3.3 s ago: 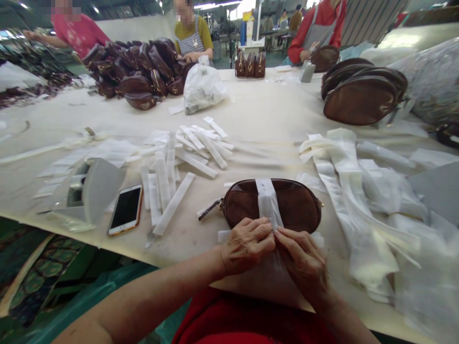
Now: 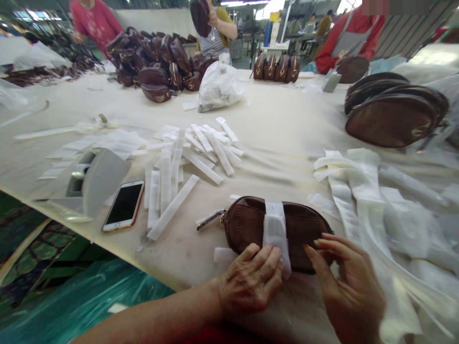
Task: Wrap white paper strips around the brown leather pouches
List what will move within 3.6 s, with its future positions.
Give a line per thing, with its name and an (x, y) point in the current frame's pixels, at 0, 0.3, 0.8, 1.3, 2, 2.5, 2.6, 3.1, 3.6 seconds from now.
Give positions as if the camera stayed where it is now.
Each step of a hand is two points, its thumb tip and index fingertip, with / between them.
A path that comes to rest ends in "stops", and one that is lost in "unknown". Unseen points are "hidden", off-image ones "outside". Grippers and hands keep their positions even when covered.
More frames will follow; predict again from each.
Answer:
brown leather pouch: (278, 233) (268, 232) (268, 232) (271, 233) stops
white paper wrapping band: (275, 232) (279, 233) (287, 237) (291, 241) (283, 238) (272, 234) (271, 232) (270, 227) (269, 231)
left hand: (275, 281)/(282, 266) (267, 272)/(285, 268) (266, 271)/(288, 271) (272, 272)/(291, 272) (273, 276)/(287, 271) (274, 278)/(281, 267) (274, 278)/(280, 267) (274, 279)/(278, 271) (273, 280)/(278, 271)
right hand: (314, 250)/(318, 246) outside outside outside unknown

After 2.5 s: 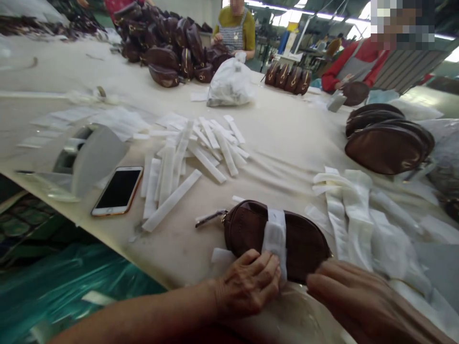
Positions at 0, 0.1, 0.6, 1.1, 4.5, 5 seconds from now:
brown leather pouch: (276, 242) (272, 239) (267, 235) (268, 237) (293, 247) (293, 247)
white paper wrapping band: (275, 242) (274, 240) (272, 234) (272, 239) (284, 237) (284, 237)
white hang tag with string: hidden hidden hidden hidden outside (352, 306)
right hand: (311, 278)/(315, 302) (300, 261)/(299, 280) (279, 240)/(281, 246) (282, 230)/(282, 228) outside (373, 286)/(358, 279)

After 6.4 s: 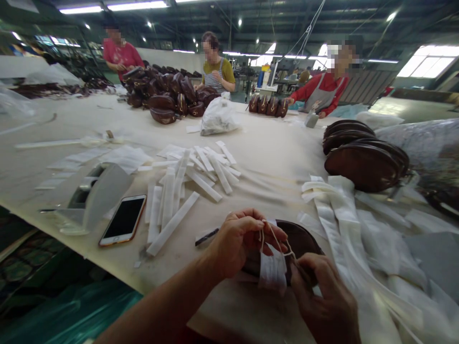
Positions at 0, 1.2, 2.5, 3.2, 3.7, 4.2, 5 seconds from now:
brown leather pouch: (281, 250) (281, 250) (281, 250) (281, 250) (281, 250) (281, 250) (252, 245)
white hang tag with string: (273, 269) (274, 270) (278, 273) (283, 278) (257, 271) (237, 264) (247, 260)
left hand: (266, 228)/(263, 227) (265, 228)/(261, 227) (282, 242)/(281, 243) (280, 240)/(278, 239) (279, 286)/(283, 281) (224, 259)/(230, 257) (222, 241)/(226, 238)
right hand: (298, 268)/(297, 271) (303, 280)/(297, 259) (275, 290)/(290, 259) (294, 291)/(300, 300) unknown

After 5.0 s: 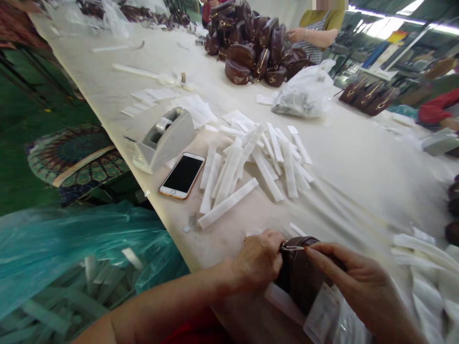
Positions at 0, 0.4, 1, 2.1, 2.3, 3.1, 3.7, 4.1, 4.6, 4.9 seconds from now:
white hang tag with string: (323, 313) (322, 299) (324, 290) (323, 285) (324, 284) (322, 285) stops
left hand: (277, 254)/(282, 252) (276, 252)/(283, 251) (273, 246)/(281, 243) (268, 249)/(277, 242) (272, 253)/(274, 248) (258, 256)/(261, 260) (255, 236)/(255, 239) (258, 232)/(258, 231) (274, 236)/(278, 237) (274, 236)/(277, 238)
right hand: (307, 253)/(303, 253) (296, 236)/(296, 240) (294, 230)/(293, 234) (284, 232)/(288, 244) (284, 232)/(287, 243) (283, 236)/(280, 241) (276, 241)/(271, 246) (279, 241)/(271, 244) stops

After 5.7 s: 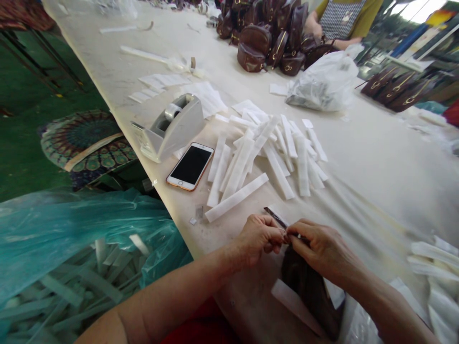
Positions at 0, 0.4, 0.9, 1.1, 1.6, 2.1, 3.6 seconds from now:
brown leather pouch: (330, 294) (334, 298) (346, 308) stops
white hang tag with string: (334, 292) (330, 273) (335, 272) (334, 270) (331, 258) (307, 231) (301, 228)
left hand: (287, 239)/(281, 237) (280, 231)/(275, 227) (291, 232)/(287, 221) (296, 230)/(295, 220) (307, 244)/(300, 214) (309, 253)/(316, 229) (304, 239)/(294, 218)
right hand: (293, 236)/(286, 243) (313, 256)/(308, 242) (324, 273)/(328, 250) (325, 276)/(323, 251) (332, 269)/(323, 253) (307, 236)/(300, 224) (329, 240)/(321, 237)

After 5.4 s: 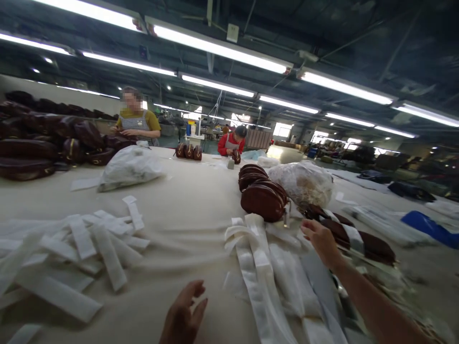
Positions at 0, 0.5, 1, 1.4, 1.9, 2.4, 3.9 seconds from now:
brown leather pouch: (263, 203) (259, 201) (224, 207) outside outside outside outside
long white paper strip: outside outside outside outside outside outside (212, 314)
right hand: (299, 222)/(299, 223) (263, 198)/(264, 191) (244, 206)/(240, 208) outside outside outside/(196, 338) outside/(229, 313)

